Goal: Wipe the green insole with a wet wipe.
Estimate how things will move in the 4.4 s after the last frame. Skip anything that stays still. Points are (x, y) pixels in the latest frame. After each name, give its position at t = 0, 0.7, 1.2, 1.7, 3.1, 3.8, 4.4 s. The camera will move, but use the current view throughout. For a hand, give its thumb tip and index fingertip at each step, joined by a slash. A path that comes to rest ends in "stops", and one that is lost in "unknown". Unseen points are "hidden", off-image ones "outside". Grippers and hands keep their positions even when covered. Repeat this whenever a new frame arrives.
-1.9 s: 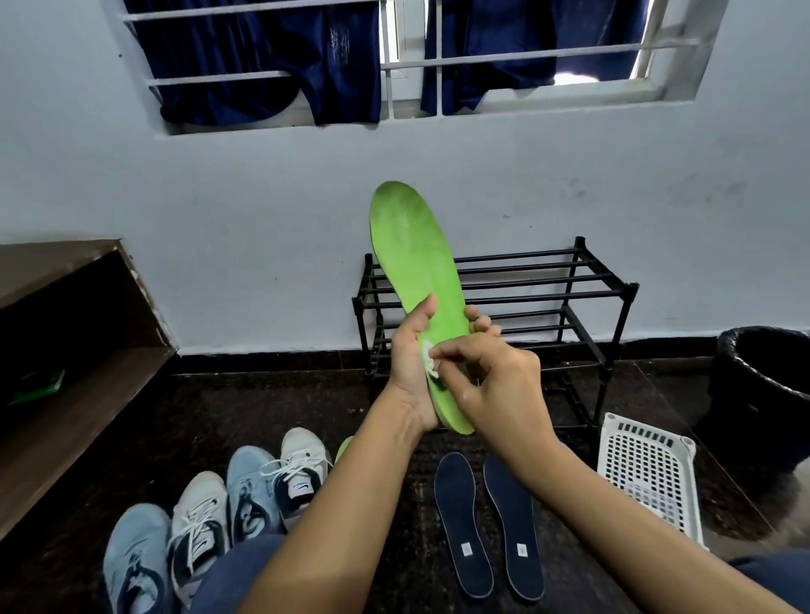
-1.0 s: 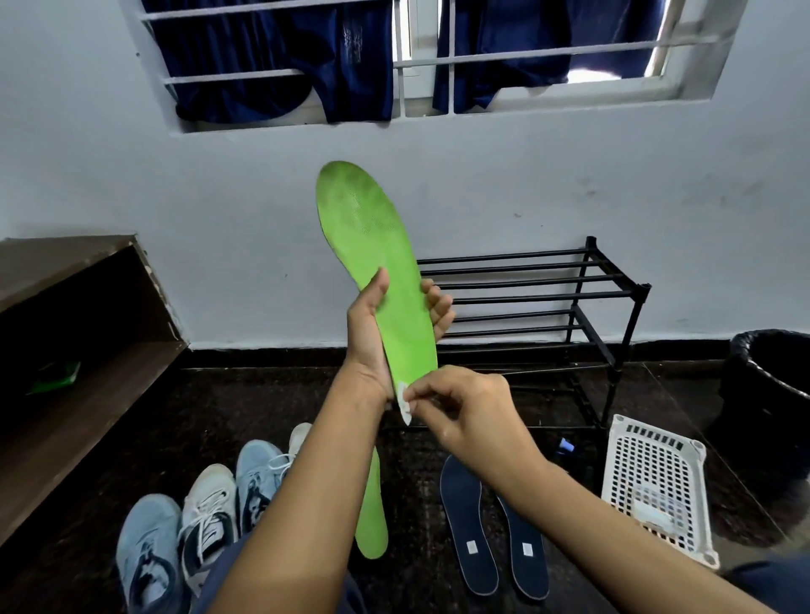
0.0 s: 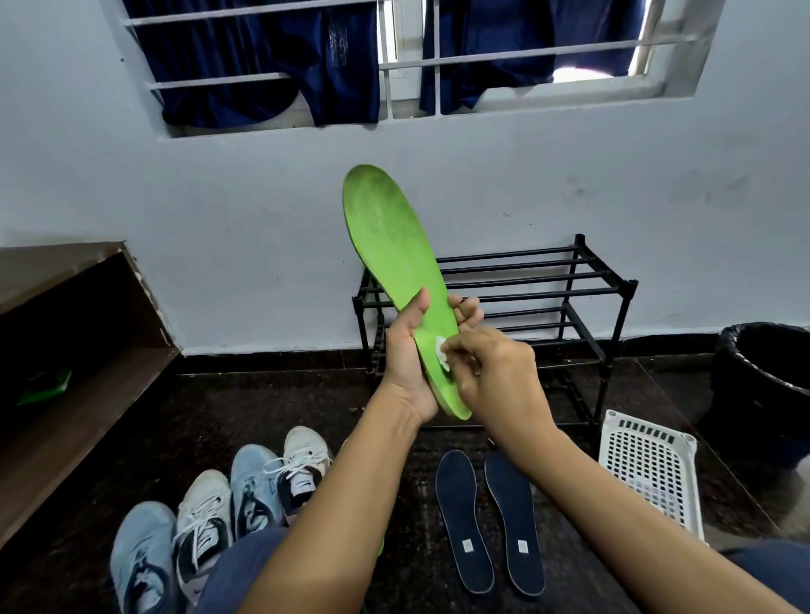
small white wet wipe: (442, 353) (417, 354) (417, 365) (422, 368) (424, 369) (445, 342) (410, 357)
left hand: (441, 289)/(465, 304) (415, 278)/(452, 293) (408, 282)/(449, 302) (418, 282)/(453, 297) (419, 283)/(452, 304) (432, 285)/(463, 311) (414, 281)/(451, 304)
right hand: (453, 359)/(447, 355) (430, 359)/(419, 350) (428, 374)/(415, 365) (436, 372)/(425, 363) (432, 376)/(421, 367) (456, 353)/(447, 340) (419, 365)/(408, 356)

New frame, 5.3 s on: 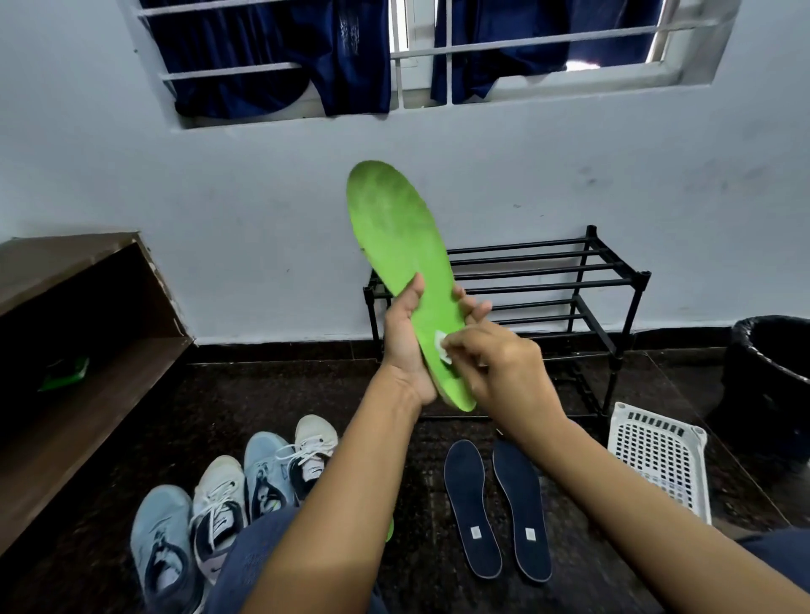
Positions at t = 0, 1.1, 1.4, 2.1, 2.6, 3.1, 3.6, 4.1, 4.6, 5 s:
green insole: (419, 268) (426, 266) (386, 274) (433, 282) (413, 284) (416, 280) (428, 276) (418, 290) (435, 320) (439, 323)
small white wet wipe: (442, 347) (440, 349) (407, 402) (440, 357) (452, 374) (431, 373) (475, 368) (464, 379) (466, 373) (460, 373)
left hand: (430, 274)/(465, 298) (438, 277)/(474, 301) (395, 266)/(433, 281) (452, 286)/(480, 309) (419, 282)/(457, 296) (433, 284)/(461, 300) (449, 287)/(478, 299) (421, 269)/(463, 281) (427, 291)/(471, 316) (431, 295)/(476, 326)
right hand: (451, 354)/(447, 350) (452, 356)/(445, 349) (414, 402)/(406, 396) (451, 368)/(442, 354) (469, 383)/(461, 385) (439, 379)/(430, 373) (487, 377)/(479, 374) (471, 382)/(465, 380) (473, 379)/(467, 374) (468, 375)/(460, 371)

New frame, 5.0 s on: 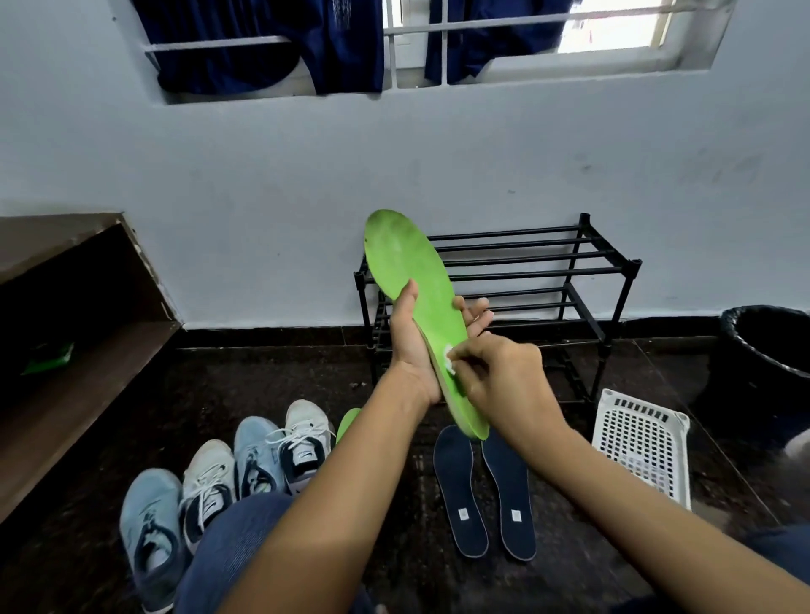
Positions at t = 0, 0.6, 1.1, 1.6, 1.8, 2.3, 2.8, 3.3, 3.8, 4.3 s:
green insole: (429, 308) (452, 319) (431, 302) (422, 292) (431, 287) (426, 281) (414, 270) (419, 282) (430, 289) (430, 289)
small white wet wipe: (449, 358) (458, 324) (441, 327) (429, 340) (442, 329) (437, 327) (432, 315) (439, 313) (424, 329) (443, 318)
left hand: (422, 279)/(466, 311) (447, 291)/(490, 321) (431, 277)/(467, 305) (425, 273)/(464, 298) (437, 283)/(475, 298) (438, 260)/(476, 276) (422, 248)/(461, 255) (427, 258)/(467, 264) (433, 260)/(472, 276) (434, 261)/(471, 279)
right hand: (457, 359)/(449, 355) (466, 335)/(460, 334) (450, 330)/(440, 324) (440, 343)/(430, 334) (450, 333)/(442, 329) (446, 331)/(438, 323) (442, 322)/(434, 313) (448, 320)/(438, 308) (437, 338)/(422, 327) (451, 327)/(441, 315)

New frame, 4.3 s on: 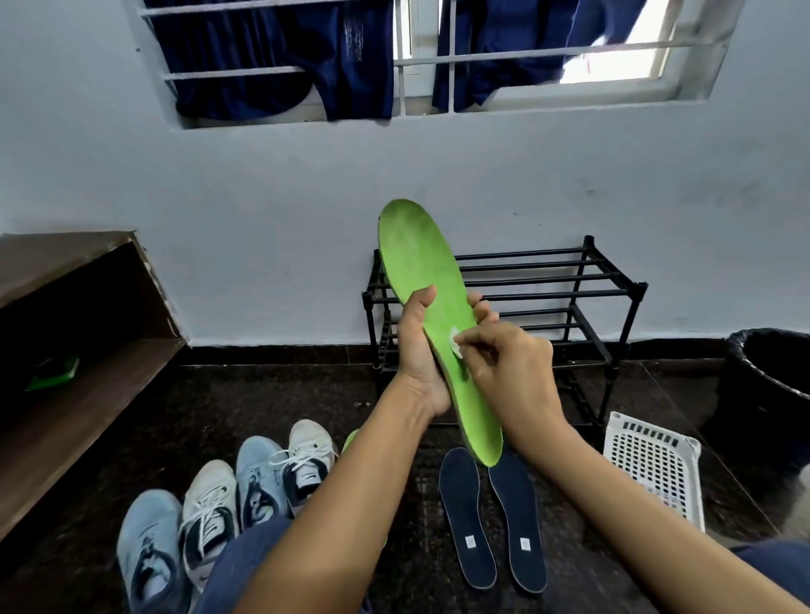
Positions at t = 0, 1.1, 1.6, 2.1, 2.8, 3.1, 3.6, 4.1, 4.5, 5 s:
green insole: (443, 313) (420, 306) (408, 301) (398, 307) (406, 305) (424, 312) (421, 320) (451, 332) (430, 330) (459, 350)
small white wet wipe: (456, 342) (432, 369) (447, 357) (420, 398) (454, 360) (432, 359) (427, 361) (443, 357) (425, 365) (442, 345)
left hand: (448, 286)/(484, 303) (416, 275)/(463, 289) (395, 273)/(446, 282) (375, 271)/(429, 276) (401, 268)/(444, 278) (407, 265)/(467, 269) (389, 262)/(469, 273) (425, 272)/(498, 292) (413, 266)/(472, 284) (444, 287)/(494, 312)
right hand: (464, 350)/(454, 339) (445, 379)/(430, 368) (456, 365)/(442, 355) (437, 404)/(419, 398) (464, 364)/(452, 359) (447, 357)/(432, 355) (447, 369)/(419, 351) (449, 367)/(443, 345) (427, 371)/(422, 354) (443, 349)/(437, 334)

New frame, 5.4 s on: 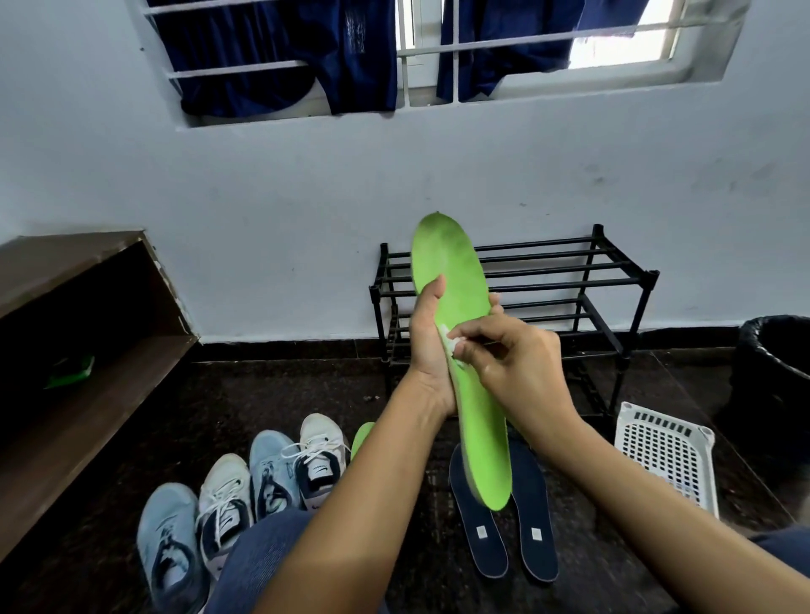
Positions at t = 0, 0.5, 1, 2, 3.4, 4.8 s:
green insole: (464, 339) (464, 350) (454, 333) (453, 336) (466, 349) (478, 358)
small white wet wipe: (451, 342) (450, 345) (450, 345) (455, 344) (465, 340) (480, 335)
left hand: (451, 277)/(498, 305) (455, 285)/(499, 312) (440, 265)/(494, 291) (434, 269)/(490, 284) (458, 279)/(501, 288) (471, 282)/(513, 299)
right hand: (455, 349)/(449, 335) (458, 351)/(452, 337) (454, 353)/(448, 341) (460, 347)/(452, 335) (470, 344)/(464, 333) (486, 342)/(480, 332)

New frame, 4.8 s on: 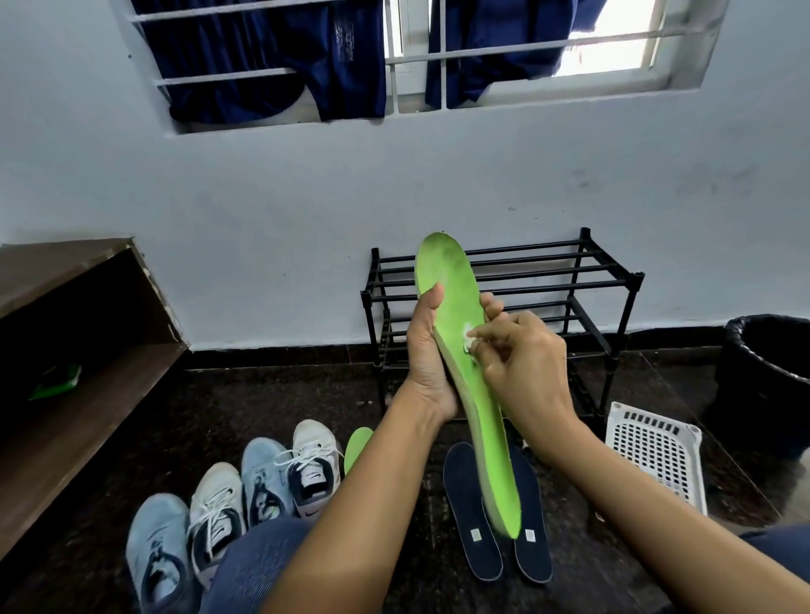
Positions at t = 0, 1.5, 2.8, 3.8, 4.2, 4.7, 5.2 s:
green insole: (467, 361) (478, 374) (457, 367) (466, 366) (450, 364) (443, 362) (455, 368)
small white wet wipe: (470, 338) (481, 345) (460, 362) (462, 351) (439, 372) (431, 375) (432, 346)
left hand: (459, 286)/(501, 302) (468, 299)/(507, 317) (457, 296)/(495, 305) (461, 303)/(505, 302) (438, 290)/(491, 297) (439, 287)/(491, 293) (453, 297)/(494, 297)
right hand: (475, 345)/(469, 335) (482, 341)/(476, 337) (459, 361)/(457, 357) (464, 350)/(459, 345) (439, 372)/(434, 368) (434, 379)/(429, 368) (439, 354)/(430, 342)

